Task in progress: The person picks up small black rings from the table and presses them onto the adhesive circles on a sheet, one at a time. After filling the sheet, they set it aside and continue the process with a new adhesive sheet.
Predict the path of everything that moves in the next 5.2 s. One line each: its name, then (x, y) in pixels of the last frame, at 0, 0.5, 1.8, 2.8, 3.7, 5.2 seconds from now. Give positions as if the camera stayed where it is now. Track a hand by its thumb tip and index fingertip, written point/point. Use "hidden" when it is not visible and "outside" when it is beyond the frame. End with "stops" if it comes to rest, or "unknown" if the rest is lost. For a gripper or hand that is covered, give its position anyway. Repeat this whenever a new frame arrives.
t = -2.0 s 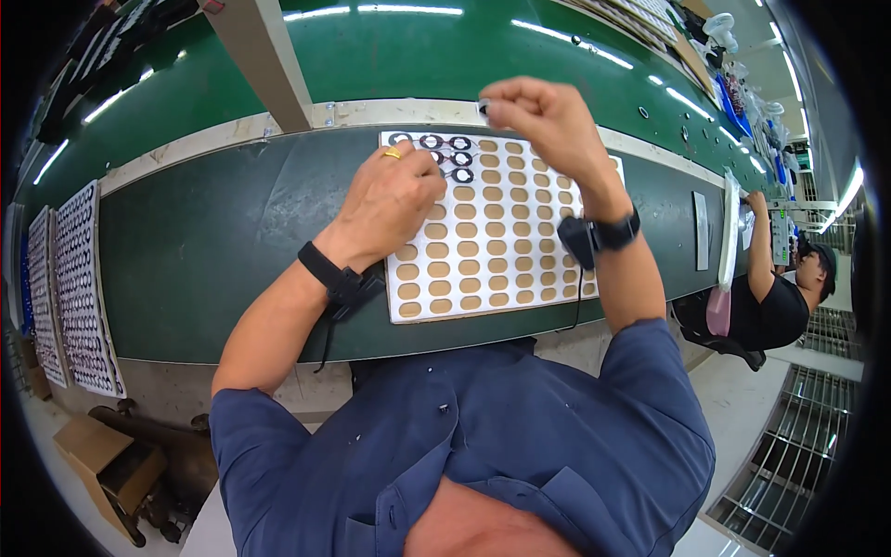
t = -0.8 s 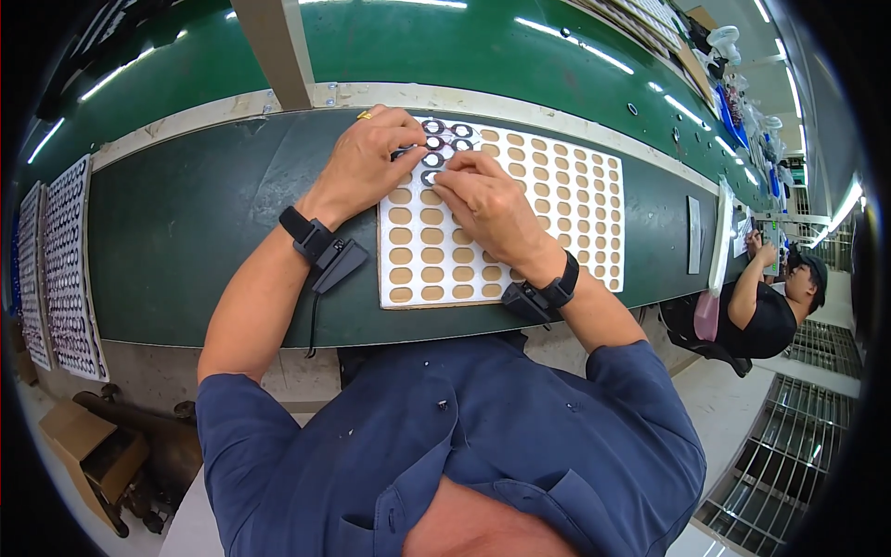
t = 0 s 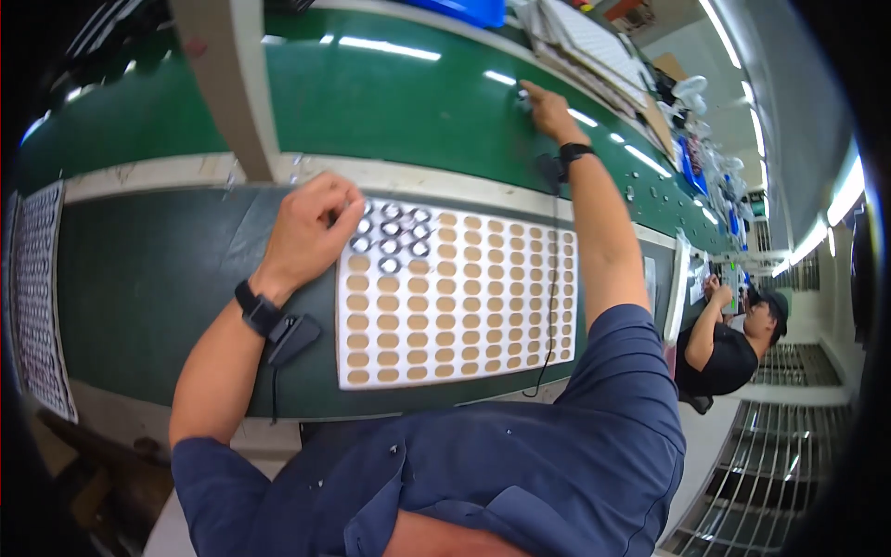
small black ring with wires: (523, 95) (457, 139) (367, 270) stops
small black ring with wires: hidden hidden hidden (484, 248) (417, 264) (425, 266)
small black ring with wires: hidden hidden hidden hidden (610, 190) (588, 165)
left hand: (355, 207)/(349, 213) (354, 196)/(351, 201) (341, 213)/(339, 200) (391, 242)/(385, 238) (389, 295)/(391, 296) (363, 213)/(359, 204)
right hand: (525, 96)/(515, 80) (474, 140)/(471, 139) (531, 148)/(532, 149) (488, 247)/(479, 239) (425, 260)/(421, 253) (581, 160)/(583, 160)

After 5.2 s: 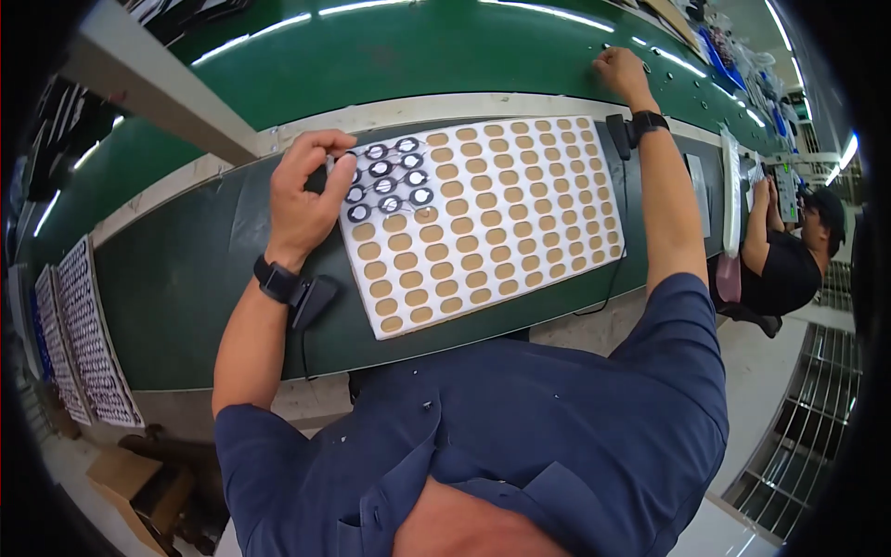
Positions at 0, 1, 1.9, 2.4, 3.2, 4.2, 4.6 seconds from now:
small black ring with wires: (599, 64) (417, 218) (423, 208) stops
small black ring with wires: hidden hidden (628, 60) (590, 49) (427, 236) (434, 229) (434, 229)
small black ring with wires: hidden hidden hidden hidden hidden (605, 52) (476, 160)
left hand: (346, 161)/(341, 153) (368, 177)/(359, 173) (347, 170)/(345, 171) (348, 151)/(346, 155) (354, 151)/(354, 152) (348, 152)/(348, 158) (350, 153)/(348, 158)
right hand: (593, 62)/(596, 63) (433, 207)/(433, 204) (533, 68)/(529, 59) (581, 47)/(584, 48) (441, 249)/(431, 226) (597, 47)/(606, 52) (493, 152)/(483, 142)

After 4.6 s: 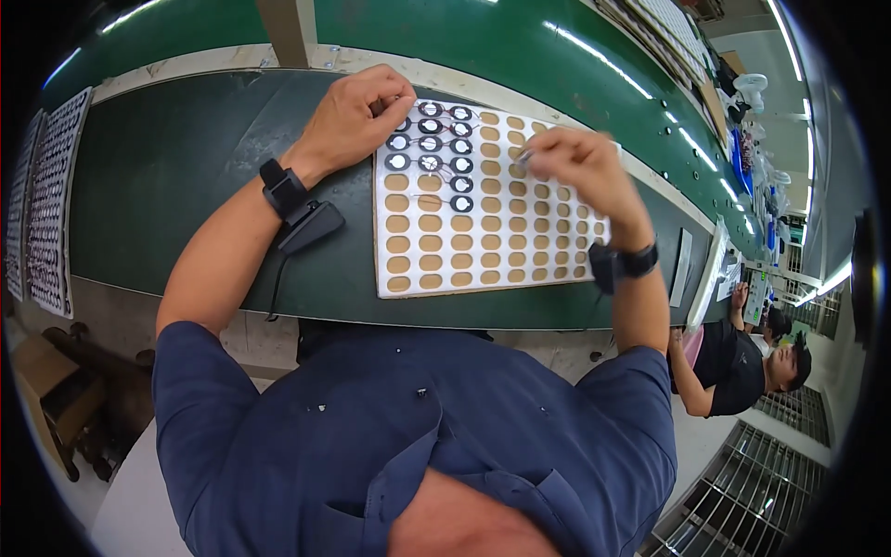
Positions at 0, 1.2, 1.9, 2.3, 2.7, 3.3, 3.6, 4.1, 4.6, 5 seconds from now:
small black ring with wires: (525, 159) (433, 184) (437, 177) stops
small black ring with wires: hidden hidden (650, 124) (654, 136) (644, 130) (420, 181) (398, 179) stops
left hand: (413, 100)/(406, 105) (405, 104)/(400, 108) (391, 101)/(387, 104) (395, 98)/(388, 102) (399, 95)/(394, 98) (392, 197)/(380, 193) (392, 188)/(378, 183) (397, 191)/(391, 189) (407, 191)/(394, 199) (407, 191)/(393, 199)
right hand: (540, 158)/(533, 147) (443, 197)/(438, 185) (654, 124)/(649, 115) (655, 136)/(656, 128) (647, 125)/(646, 124) (428, 183)/(434, 188) (409, 172)/(416, 181) (458, 176)/(463, 178) (471, 173)/(474, 163) (480, 168)/(481, 162)

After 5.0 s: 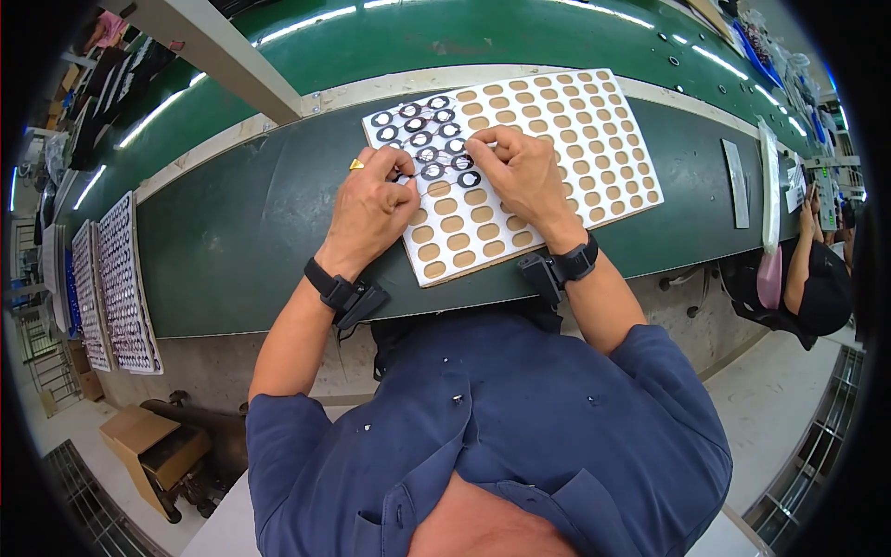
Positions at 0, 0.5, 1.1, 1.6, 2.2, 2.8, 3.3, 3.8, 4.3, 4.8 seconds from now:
small black ring with wires: hidden hidden outside (581, 3) (472, 199) (475, 200) (434, 191) (443, 187) (434, 189) (434, 189)
left hand: (416, 189)/(407, 200) (408, 198)/(407, 197) (379, 133)/(380, 148) (370, 122)/(366, 137) (428, 204)/(422, 200) (424, 198)/(426, 193) (426, 175)/(424, 170) (429, 169)/(426, 166) (389, 141)/(381, 153) (380, 127)/(378, 131)
right hand: (471, 144)/(475, 139) (471, 147)/(473, 142) (573, 8)/(570, 5) (573, 0)/(577, 3) (482, 194)/(484, 202) (495, 205)/(488, 190) (469, 200)/(451, 187) (463, 215)/(454, 195) (613, 44)/(607, 35) (602, 33)/(595, 25)

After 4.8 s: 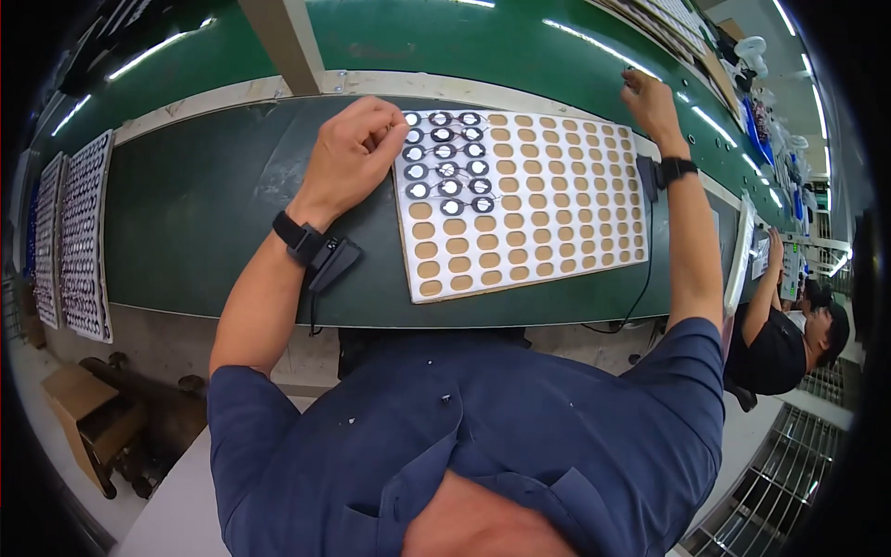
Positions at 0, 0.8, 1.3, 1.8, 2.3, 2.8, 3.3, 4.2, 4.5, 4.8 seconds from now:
small black ring with wires: (628, 78) (417, 214) stops
small black ring with wires: hidden hidden (595, 58) (595, 58) (595, 58) (595, 58) (595, 58) (565, 47) (472, 233) (446, 226)
left hand: (398, 129)/(393, 133) (410, 135)/(406, 120) (394, 133)/(385, 122) (397, 137)/(391, 117) (395, 135)/(383, 128) (393, 135)/(385, 125) (384, 142)/(374, 136) (389, 134)/(378, 131) (393, 131)/(385, 116) (399, 139)/(389, 117)
right hand: (624, 85)/(619, 75) (452, 220)/(442, 214) (442, 215)/(431, 205) (436, 215)/(428, 204) (431, 219)/(431, 207) (420, 222)/(426, 211) (486, 136)/(480, 117) (576, 59)/(577, 59) (491, 232)/(493, 228) (463, 226)/(464, 225)

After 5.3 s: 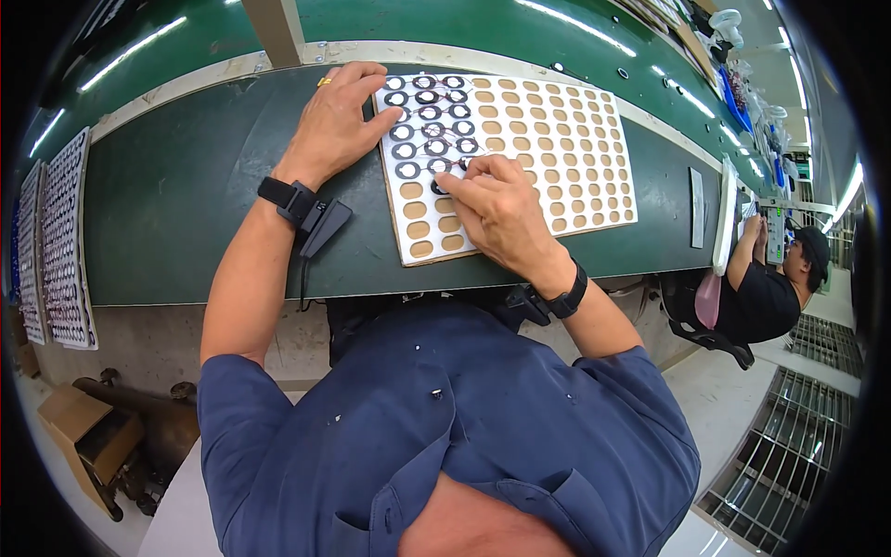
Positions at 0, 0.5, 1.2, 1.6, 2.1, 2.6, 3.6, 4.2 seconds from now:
small black ring with wires: (557, 67) (510, 105) (417, 192) (412, 188) (400, 195) (408, 190) hidden hidden
small black ring with wires: (621, 72) (621, 72) (621, 72) (621, 72) (621, 72) (607, 89) (568, 135) (475, 182)
left hand: (393, 108)/(384, 85) (388, 117)/(381, 90) (394, 108)/(388, 83) (395, 111)/(384, 83) (388, 115)/(380, 87) (390, 112)/(381, 92) (436, 146)/(423, 139) (449, 201)/(431, 197)
right hand: (454, 196)/(442, 180) (534, 84)/(524, 64) (432, 195)/(425, 183) (421, 198)/(415, 184) (429, 200)/(416, 177) (589, 61)/(575, 46) (578, 140)/(574, 123) (483, 198)/(484, 186)

